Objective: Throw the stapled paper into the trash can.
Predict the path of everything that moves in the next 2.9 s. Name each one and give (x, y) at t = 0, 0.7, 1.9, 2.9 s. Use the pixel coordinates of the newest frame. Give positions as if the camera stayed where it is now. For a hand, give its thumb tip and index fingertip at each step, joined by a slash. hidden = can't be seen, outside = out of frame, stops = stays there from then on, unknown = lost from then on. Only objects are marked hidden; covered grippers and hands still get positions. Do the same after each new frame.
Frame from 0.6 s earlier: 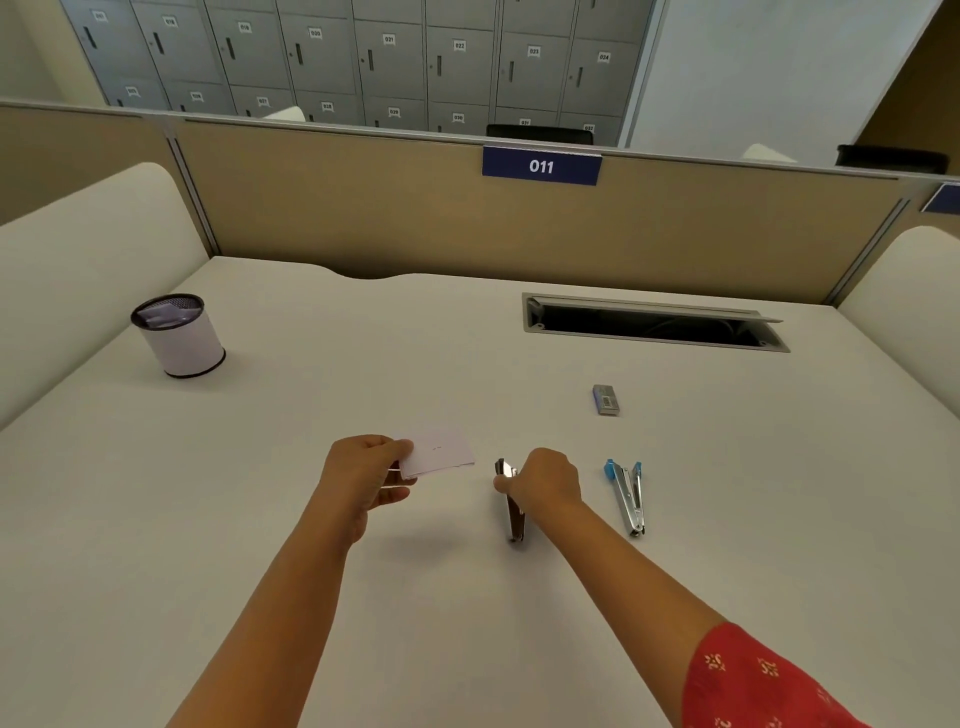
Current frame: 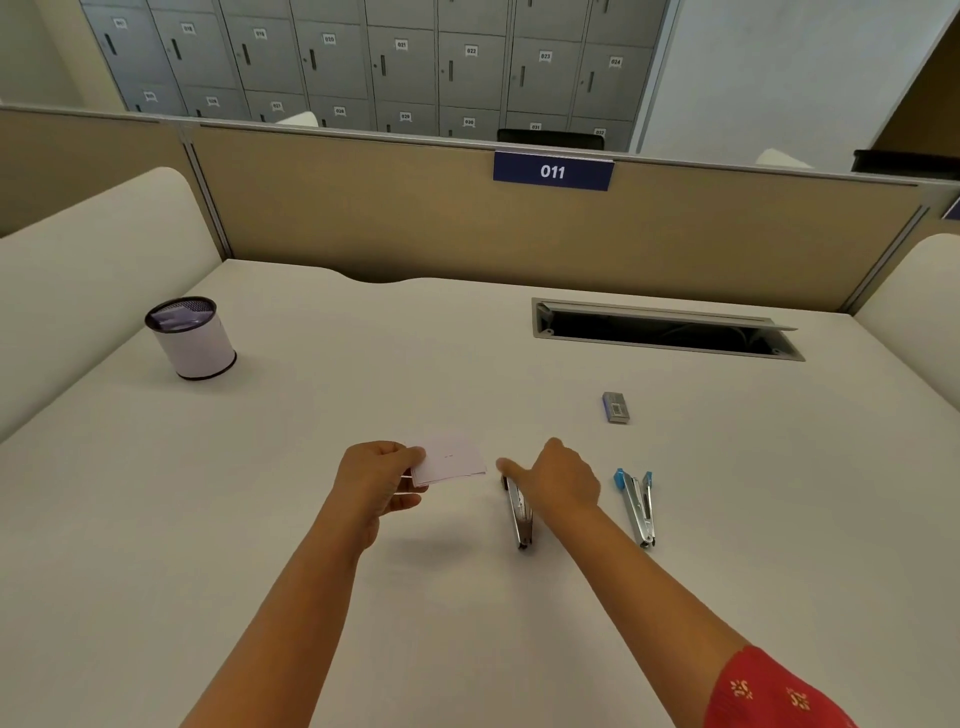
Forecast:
small pale purple paper: (449, 459) (417, 436) (180, 295) hidden
left hand: (419, 451)/(423, 463) (391, 444)/(390, 445) (150, 277)/(171, 275) (181, 321)/(168, 317)
right hand: (500, 456)/(539, 465) (446, 429)/(444, 424) (364, 385)/(367, 377) (368, 380)/(371, 372)

